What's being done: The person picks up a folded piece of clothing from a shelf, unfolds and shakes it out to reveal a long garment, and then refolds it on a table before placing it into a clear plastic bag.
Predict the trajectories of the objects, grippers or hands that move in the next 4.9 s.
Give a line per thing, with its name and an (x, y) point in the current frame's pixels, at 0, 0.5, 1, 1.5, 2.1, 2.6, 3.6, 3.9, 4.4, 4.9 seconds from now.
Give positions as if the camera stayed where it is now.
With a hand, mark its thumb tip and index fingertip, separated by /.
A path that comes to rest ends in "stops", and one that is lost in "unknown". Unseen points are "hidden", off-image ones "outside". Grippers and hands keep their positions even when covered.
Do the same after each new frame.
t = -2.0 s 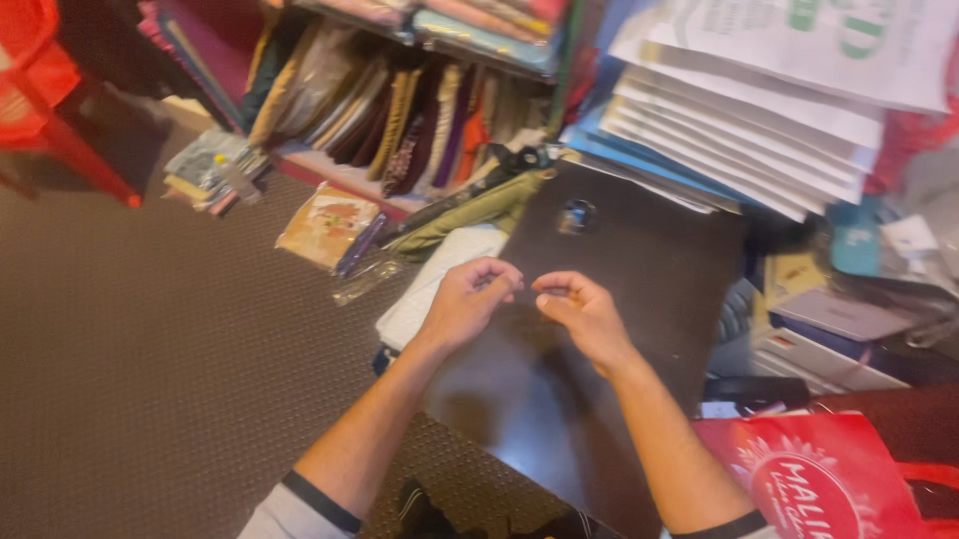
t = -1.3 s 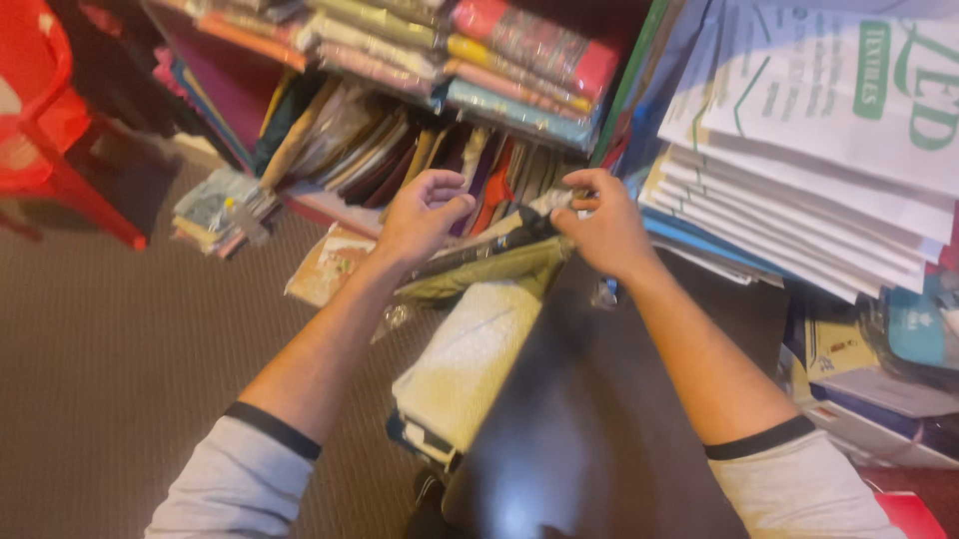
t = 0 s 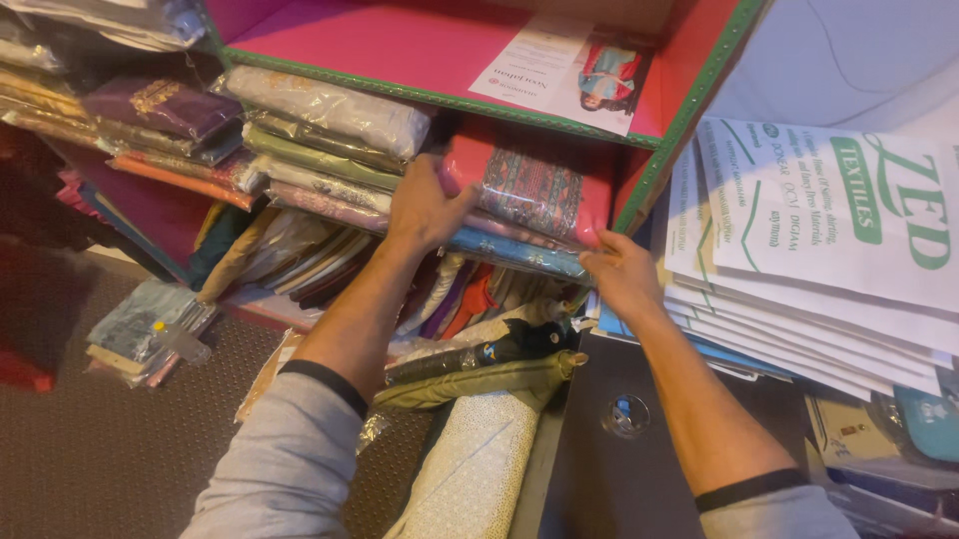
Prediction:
coral pink printed garment: (527, 184) (532, 192) (531, 231) (528, 426) outside outside outside outside outside outside
clear plastic garment bag: (527, 184) (532, 192) (531, 231) (528, 426) outside outside outside outside outside outside
left hand: (477, 187)/(442, 163) (447, 184)/(435, 180) (464, 260)/(454, 247) (457, 361)/(455, 344) (647, 475)/(684, 491) outside outside outside outside outside
right hand: (579, 258)/(597, 236) (601, 243)/(608, 249) (596, 299)/(594, 303) (595, 430)/(586, 418) outside outside outside outside outside outside

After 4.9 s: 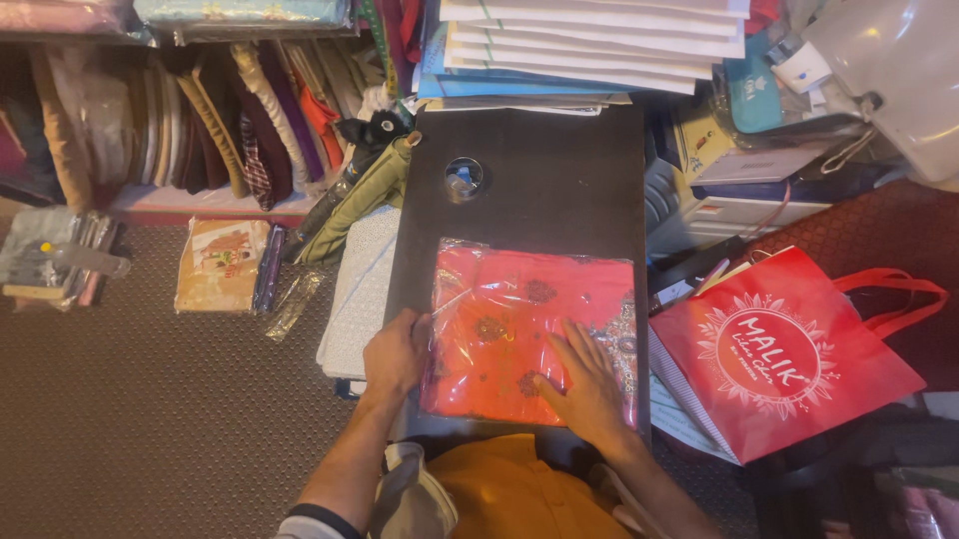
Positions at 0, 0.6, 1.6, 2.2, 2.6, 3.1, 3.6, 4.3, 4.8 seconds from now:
coral pink printed garment: (529, 337) (528, 332) (528, 332) (528, 332) (525, 335) (523, 337) (526, 338) (470, 326) (394, 286)
clear plastic garment bag: (529, 335) (527, 335) (517, 325) (517, 332) (512, 337) (512, 341) (516, 343) (640, 339) (604, 319)
left hand: (425, 316)/(420, 331) (461, 311)/(465, 291) (547, 358)/(550, 314) (440, 291)/(416, 272) (417, 319)/(421, 316) (410, 334)/(426, 313) (453, 333)/(446, 338) (414, 329)/(410, 300) (355, 303)/(349, 262)
right hand: (537, 377)/(547, 335) (536, 379)/(547, 335) (538, 376)/(550, 332) (537, 379)/(546, 336) (606, 360)/(630, 328) (614, 356)/(628, 340) (630, 342)/(633, 337) (715, 351)/(716, 341) (728, 330)/(731, 330)

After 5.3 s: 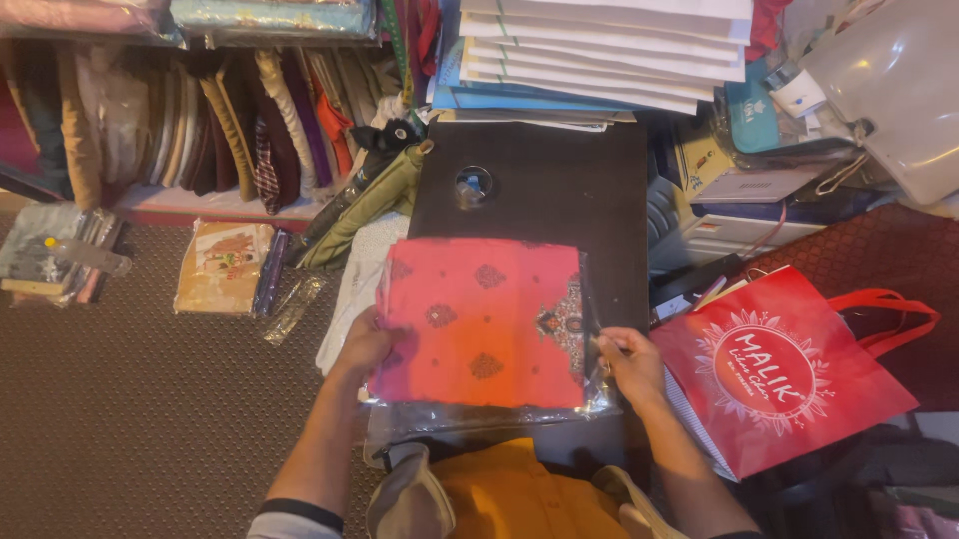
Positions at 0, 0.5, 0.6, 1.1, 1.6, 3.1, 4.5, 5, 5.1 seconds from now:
coral pink printed garment: (479, 322) (482, 320) (482, 320) (480, 324) (564, 327) (553, 328) (551, 337) (601, 325) (603, 323)
clear plastic garment bag: (502, 341) (493, 411) stops
sheer pink and grey patterned scarf: hidden hidden hidden (420, 323) (420, 323) (505, 322) (497, 350) (504, 306) (485, 294)
left hand: (410, 330)/(401, 313) (413, 339)/(389, 319) (413, 339)/(386, 328) (505, 375)/(488, 321) (488, 380)/(459, 333) (426, 340)/(400, 334) (433, 327)/(401, 323) (424, 294)/(420, 267) (397, 285)/(391, 254)
right hand: (601, 340)/(603, 332) (523, 386)/(531, 342) (520, 385)/(530, 342) (500, 371)/(509, 325) (660, 351)/(696, 314) (619, 399)/(617, 349) (641, 362)/(636, 338) (810, 327)/(817, 301) (880, 321)/(887, 295)

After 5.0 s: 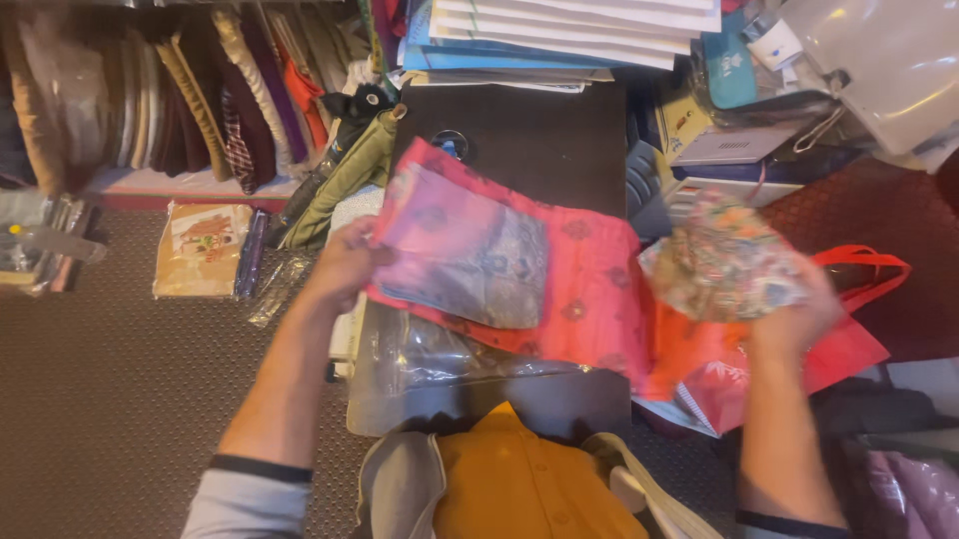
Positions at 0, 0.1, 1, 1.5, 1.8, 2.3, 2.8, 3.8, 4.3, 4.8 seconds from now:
coral pink printed garment: (577, 284) (579, 280) (494, 281) (474, 259) stops
sheer pink and grey patterned scarf: (462, 250) (441, 237) (366, 282) (374, 250) (389, 237) (479, 261) (481, 283) (455, 246) (438, 218) (444, 242)
left hand: (397, 260)/(392, 232) (368, 250)/(360, 219) (283, 302)/(281, 282) (449, 319)/(422, 264) (399, 281)/(394, 256) (554, 326)/(530, 267) (444, 304)/(413, 279) (410, 287)/(390, 273) (437, 283)/(443, 235) (462, 338)/(465, 336)
right hand: (782, 278)/(789, 252) (850, 270)/(857, 243) (597, 312)/(617, 277) (534, 344)/(556, 298) (550, 340)/(568, 299) (585, 288)/(585, 279) (528, 290)/(555, 280) (550, 300)/(567, 263) (516, 301)/(506, 288) (509, 256)/(512, 214)

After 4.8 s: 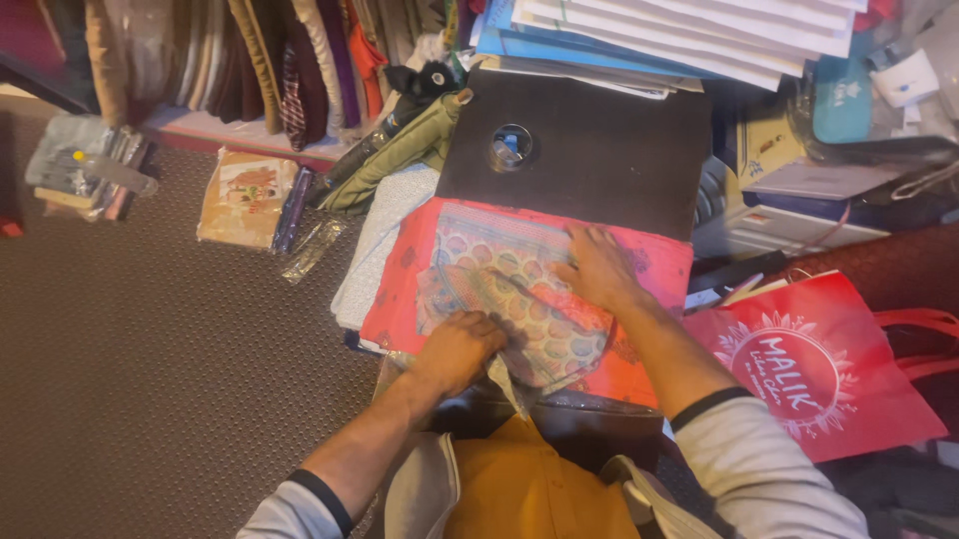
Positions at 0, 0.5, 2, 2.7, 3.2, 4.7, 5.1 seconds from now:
sheer pink and grey patterned scarf: (514, 299) (546, 251) (534, 310) (537, 307) (533, 301) (559, 172) (550, 235)
left hand: (494, 350)/(498, 349) (444, 268)/(463, 267) (294, 280)/(310, 259) (496, 281)/(496, 226) (468, 268)/(467, 240) (422, 130)/(431, 75) (371, 289)/(395, 277)
right hand: (556, 270)/(567, 226) (680, 229)/(680, 215) (804, 390)/(785, 357) (625, 289)/(637, 246) (632, 290)/(642, 267) (714, 173)/(737, 125) (700, 360)/(687, 340)

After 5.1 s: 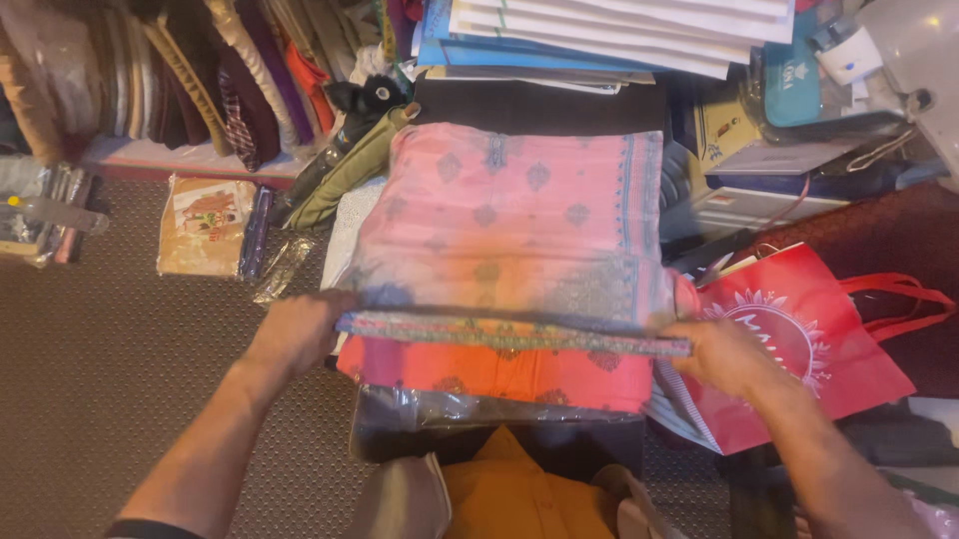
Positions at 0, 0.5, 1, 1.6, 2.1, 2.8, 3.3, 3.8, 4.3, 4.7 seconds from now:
sheer pink and grey patterned scarf: (512, 252) (502, 317) (495, 318) (500, 263) (503, 242) (516, 250) (487, 317) (500, 309) (436, 319) (482, 300)
left hand: (331, 330)/(356, 312) (314, 422)/(332, 408) (253, 351)/(258, 349) (278, 205)/(280, 198) (327, 179)/(334, 144) (392, 293)/(405, 274) (304, 378)/(310, 363) (352, 328)/(372, 334) (222, 325)/(221, 310) (500, 396)/(489, 374)
right hand: (674, 363)/(661, 343) (671, 457)/(666, 447) (718, 378)/(711, 373) (754, 221)/(743, 219) (672, 179)/(684, 151) (642, 321)/(638, 287) (666, 412)/(656, 406) (557, 358)/(548, 331) (518, 358)/(519, 319) (606, 294)/(571, 288)

